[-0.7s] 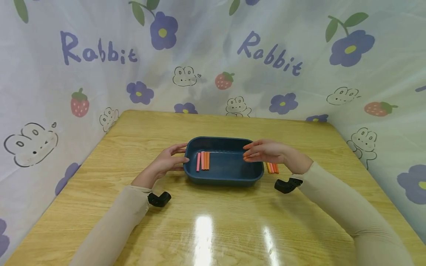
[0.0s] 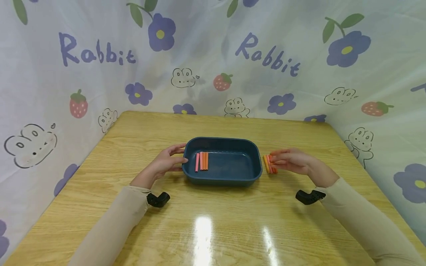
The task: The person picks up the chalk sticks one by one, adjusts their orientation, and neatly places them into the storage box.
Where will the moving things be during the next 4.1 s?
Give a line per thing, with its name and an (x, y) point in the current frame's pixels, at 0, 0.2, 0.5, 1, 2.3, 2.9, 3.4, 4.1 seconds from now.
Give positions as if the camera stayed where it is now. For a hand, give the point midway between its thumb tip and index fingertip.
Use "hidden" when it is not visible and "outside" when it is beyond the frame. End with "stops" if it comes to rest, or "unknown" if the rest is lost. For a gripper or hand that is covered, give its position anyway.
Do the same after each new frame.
orange chalk stick: (275, 165) (275, 165) (275, 165) (275, 163) (270, 149) (257, 143) (241, 140) (216, 146)
right hand: (267, 156) (270, 158) (272, 159) (270, 160) (265, 146) (253, 139) (235, 136) (208, 147)

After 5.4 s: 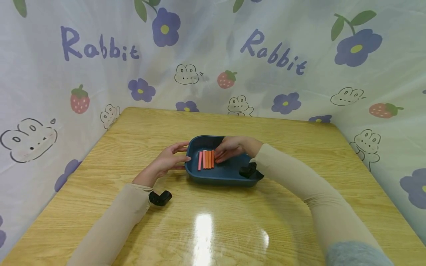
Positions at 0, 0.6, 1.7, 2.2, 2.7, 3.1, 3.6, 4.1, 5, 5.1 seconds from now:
orange chalk stick: (276, 165) (276, 165) (276, 165) (276, 165) (276, 164) (277, 166) (277, 160) (275, 149) (248, 142) (244, 142)
right hand: (207, 154) (221, 144) (266, 153) (271, 157) (269, 161) (270, 161) (271, 154) (270, 145) (242, 136) (238, 137)

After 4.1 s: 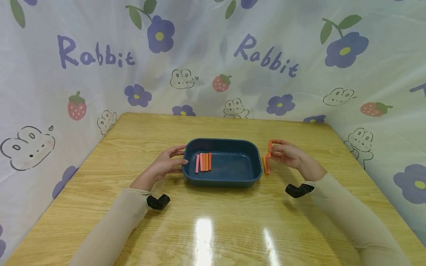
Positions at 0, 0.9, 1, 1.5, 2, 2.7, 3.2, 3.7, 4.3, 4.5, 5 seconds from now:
orange chalk stick: (270, 149) (243, 143) (239, 143) (222, 147) (214, 154) (211, 160) stops
right hand: (265, 145) (237, 138) (233, 138) (215, 144) (206, 155) (205, 160) (205, 155) (209, 144) (228, 143) (233, 143) (252, 145)

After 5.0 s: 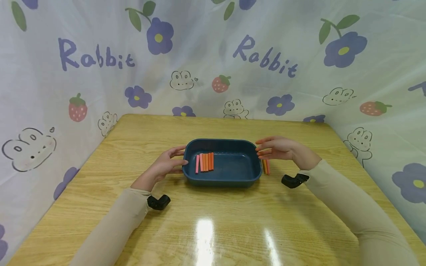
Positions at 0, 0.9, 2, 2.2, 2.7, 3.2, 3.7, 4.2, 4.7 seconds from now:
pink chalk stick: (268, 166) (268, 166) (269, 159) (270, 154) (261, 146) (243, 142) (222, 146) (217, 155) (214, 161)
right hand: (251, 145) (264, 157) (263, 154) (265, 148) (257, 141) (237, 138) (214, 146) (209, 157) (208, 160)

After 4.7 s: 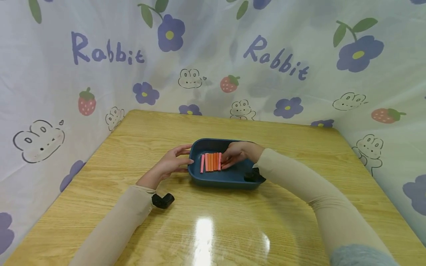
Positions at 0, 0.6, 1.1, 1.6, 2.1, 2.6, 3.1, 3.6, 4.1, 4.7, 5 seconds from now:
yellow chalk stick: (271, 169) (271, 169) (271, 169) (271, 169) (271, 169) (271, 169) (271, 171) (273, 166) (274, 155) (258, 146) (244, 143)
right hand: (214, 160) (218, 150) (233, 144) (255, 145) (269, 153) (267, 161) (262, 166) (267, 161) (268, 152) (252, 141) (239, 141)

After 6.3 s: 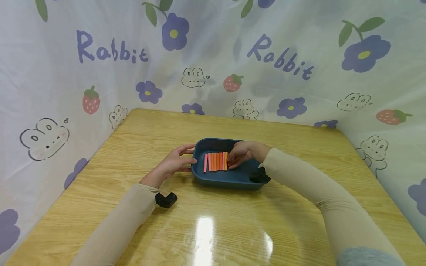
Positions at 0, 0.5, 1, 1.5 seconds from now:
right hand: (219, 160) (220, 151) (229, 143) (248, 145)

